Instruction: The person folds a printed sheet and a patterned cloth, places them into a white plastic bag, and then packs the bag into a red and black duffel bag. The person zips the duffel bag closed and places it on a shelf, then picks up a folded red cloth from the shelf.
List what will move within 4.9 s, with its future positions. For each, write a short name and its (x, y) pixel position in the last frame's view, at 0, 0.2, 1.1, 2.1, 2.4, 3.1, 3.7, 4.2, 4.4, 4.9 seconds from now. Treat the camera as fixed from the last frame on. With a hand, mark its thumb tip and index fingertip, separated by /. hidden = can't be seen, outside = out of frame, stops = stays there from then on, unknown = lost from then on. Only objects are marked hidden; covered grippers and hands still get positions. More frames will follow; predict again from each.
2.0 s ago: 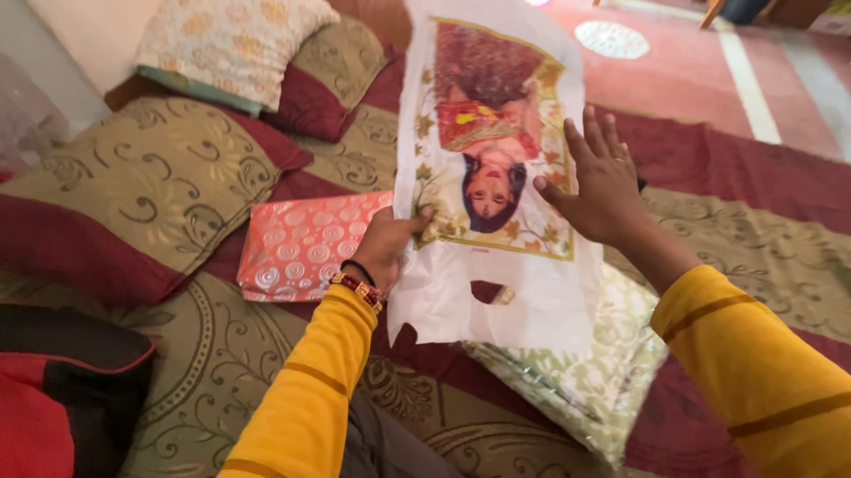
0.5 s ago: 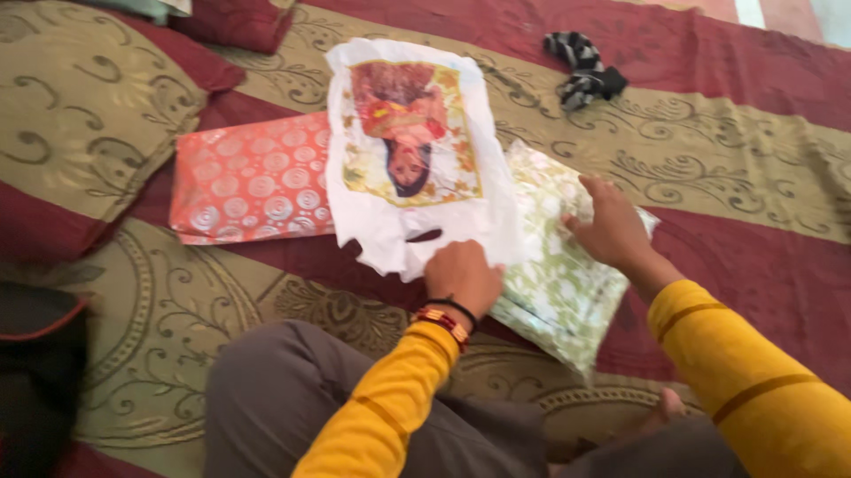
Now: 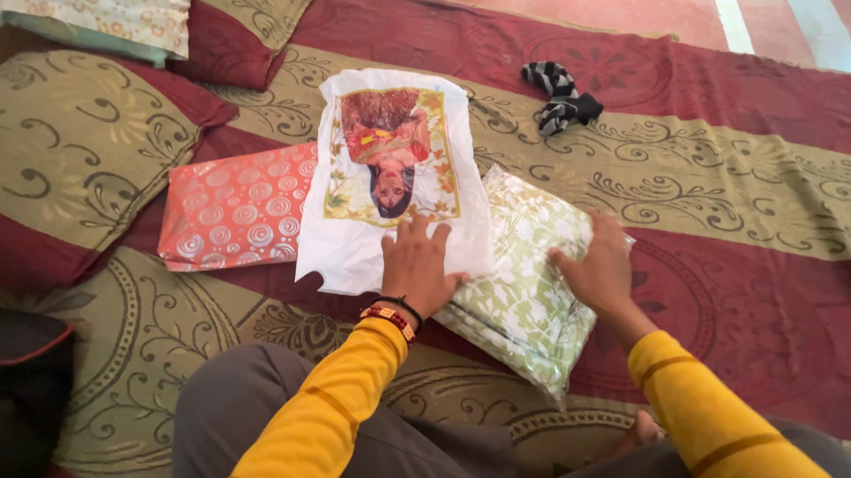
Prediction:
white plastic bag with a woman's portrait: (395, 183) (394, 185) (361, 157) (379, 156) (401, 177) (434, 176) (436, 155) (447, 162) (431, 171) (463, 155)
green floral sheet in clear wrapping: (525, 279) (528, 282) (502, 290) (540, 252) (557, 263) (578, 252) (648, 255) (675, 250) (667, 256) (605, 292)
left hand: (466, 273)/(446, 229) (462, 278)/(442, 255) (419, 163)/(410, 157) (453, 170)/(440, 150) (489, 222)/(466, 197) (505, 243)/(493, 227) (474, 162)/(466, 149) (493, 144)/(478, 139) (496, 194)/(494, 183) (511, 160)/(508, 147)
right hand: (552, 249)/(593, 209) (553, 258)/(612, 242) (525, 224)/(538, 213) (571, 263)/(556, 258) (613, 270)/(603, 279) (579, 258)/(570, 250) (687, 234)/(676, 222) (704, 249)/(686, 247) (709, 251)/(690, 252) (706, 260)/(681, 267)

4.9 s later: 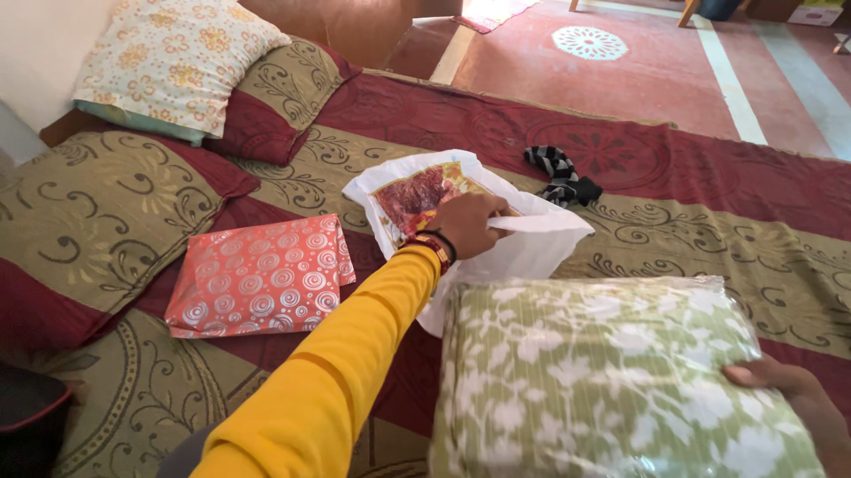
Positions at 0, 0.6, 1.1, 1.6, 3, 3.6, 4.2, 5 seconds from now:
white plastic bag with a woman's portrait: (459, 223) (455, 226) (461, 222) (462, 225) (536, 271) (590, 309) (595, 338) (549, 312)
green floral sheet in clear wrapping: (605, 385) (616, 360) (614, 337) (576, 337) hidden hidden hidden hidden
left hand: (506, 232)/(505, 218) (460, 286)/(454, 241) (442, 280)/(440, 269) (474, 294)/(475, 280) (662, 348)/(669, 325) (701, 359)/(723, 337) (661, 413)/(671, 357) (506, 382)/(539, 365)
right hand: (729, 363)/(702, 368) (748, 352)/(728, 348) (716, 343)/(688, 321) (640, 338)/(622, 319) (638, 325)/(610, 305) (620, 331)/(600, 311) (594, 340)/(580, 323) (577, 376)/(566, 360)

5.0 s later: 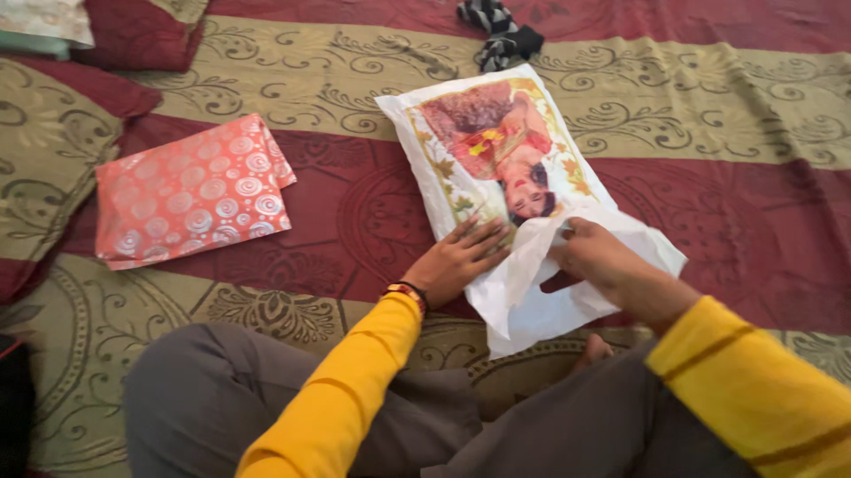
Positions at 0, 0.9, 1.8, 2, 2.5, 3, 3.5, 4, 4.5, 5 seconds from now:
white plastic bag with a woman's portrait: (519, 197) (538, 91) (475, 65) outside (455, 174) (447, 196) (435, 147) (448, 103) (473, 165) (473, 165)
coral packet with silver swirls: (193, 193) (193, 193) (193, 193) (193, 193) (193, 193) (193, 193) (193, 193) (193, 193) (246, 122) (236, 152)
left hand: (482, 265)/(511, 243) (480, 46)/(505, 15) outside outside (370, 215)/(384, 212) (430, 105)/(428, 87) (434, 139)/(413, 104) (439, 162)/(410, 114) (305, 164)/(245, 142) (277, 186)/(231, 188)
right hand: (548, 246)/(537, 235) (620, 154)/(748, 46) outside outside (616, 214)/(591, 211) (451, 99)/(453, 84) (445, 134)/(463, 100) (484, 150)/(515, 110) (375, 151)/(391, 126) (342, 163)/(347, 164)

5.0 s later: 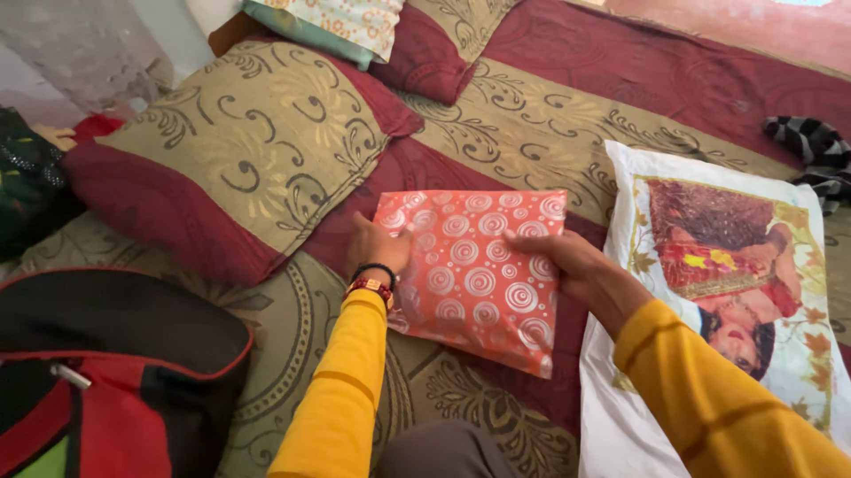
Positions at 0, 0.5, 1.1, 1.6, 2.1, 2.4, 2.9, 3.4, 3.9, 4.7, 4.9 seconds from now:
white plastic bag with a woman's portrait: (718, 325) (718, 325) (718, 325) (609, 252) (657, 316) (665, 341) (687, 341) (710, 347) (703, 336) (696, 317) (686, 320)
coral packet with silver swirls: (472, 272) hidden outside outside outside outside outside outside outside outside outside
left hand: (408, 228)/(353, 212) (475, 228)/(445, 223) (582, 339)/(572, 299) (595, 345)/(589, 333) (684, 361)/(663, 344) (707, 399)/(696, 375) (723, 435)/(722, 410) (668, 376)/(664, 372) (674, 376)/(676, 369) (711, 387)/(704, 383) (701, 398)/(696, 390)
right hand: (511, 240)/(507, 235) (603, 346)/(583, 322) outside/(836, 436) outside outside outside outside outside outside (693, 468)/(688, 443) (646, 374)/(649, 361)

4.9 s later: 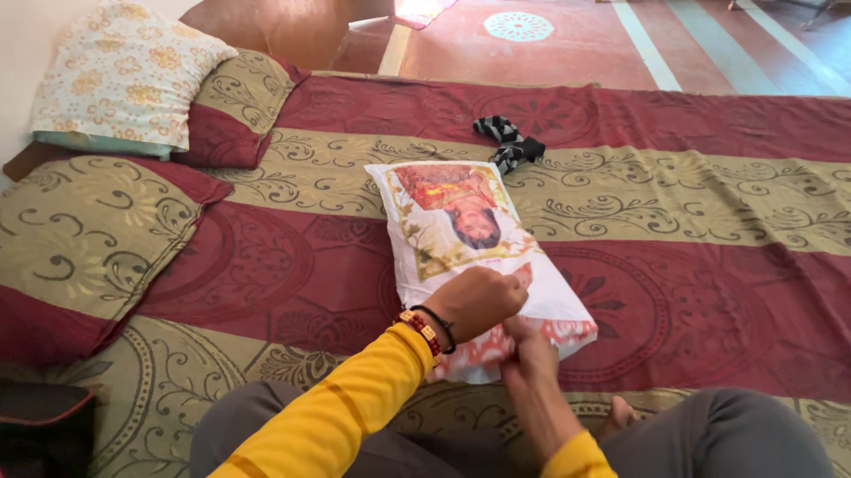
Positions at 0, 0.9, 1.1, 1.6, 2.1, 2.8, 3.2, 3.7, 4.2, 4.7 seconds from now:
white plastic bag with a woman's portrait: (472, 252) (461, 266) (451, 261) (434, 257) (451, 278) (469, 255) (462, 279) (471, 283) (468, 303) (470, 307)
left hand: (506, 301)/(504, 298) (506, 321)/(509, 318) (488, 315)/(495, 305) (481, 328)/(476, 319) (467, 260)/(474, 232) (418, 309)/(445, 288) (405, 337)/(427, 304) (404, 354)/(411, 352) (398, 330)/(398, 327) (392, 316)/(390, 319)
right hand: (510, 316)/(512, 307) (485, 288)/(477, 281) (486, 287)/(476, 282) (506, 342)/(494, 357) (466, 224)/(470, 210) (557, 297)/(509, 275) (556, 327)/(513, 312) (567, 329)/(564, 332) (567, 320)/(558, 311) (569, 303)/(569, 317)

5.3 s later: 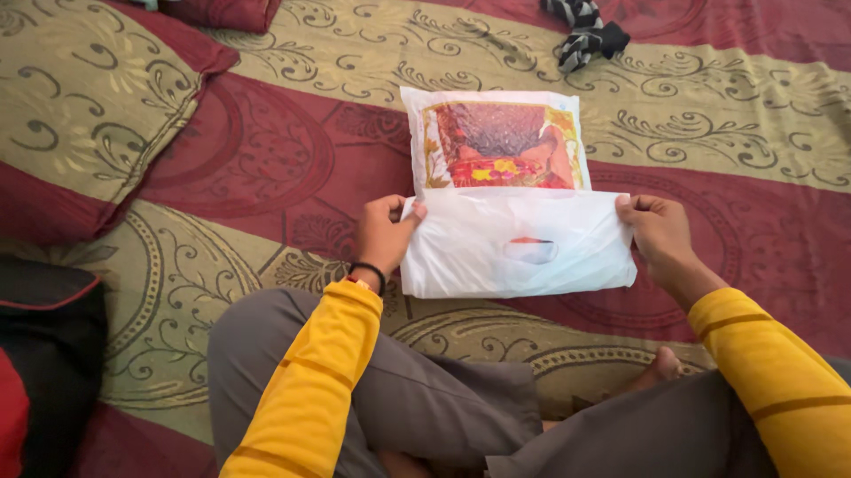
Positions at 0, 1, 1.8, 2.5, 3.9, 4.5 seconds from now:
white plastic bag with a woman's portrait: (505, 197) (497, 195) (497, 187) (509, 186) (503, 271) (504, 227)
left hand: (424, 206)/(418, 210) (511, 289)/(537, 244) (403, 243)/(446, 202) (417, 235)/(455, 197) (410, 147)/(401, 162) (499, 153)/(491, 115)
right hand: (618, 199)/(619, 218) (562, 232)/(571, 201) (574, 303)/(570, 200) (608, 264)/(587, 206) (590, 169)/(595, 196) (508, 147)/(514, 122)

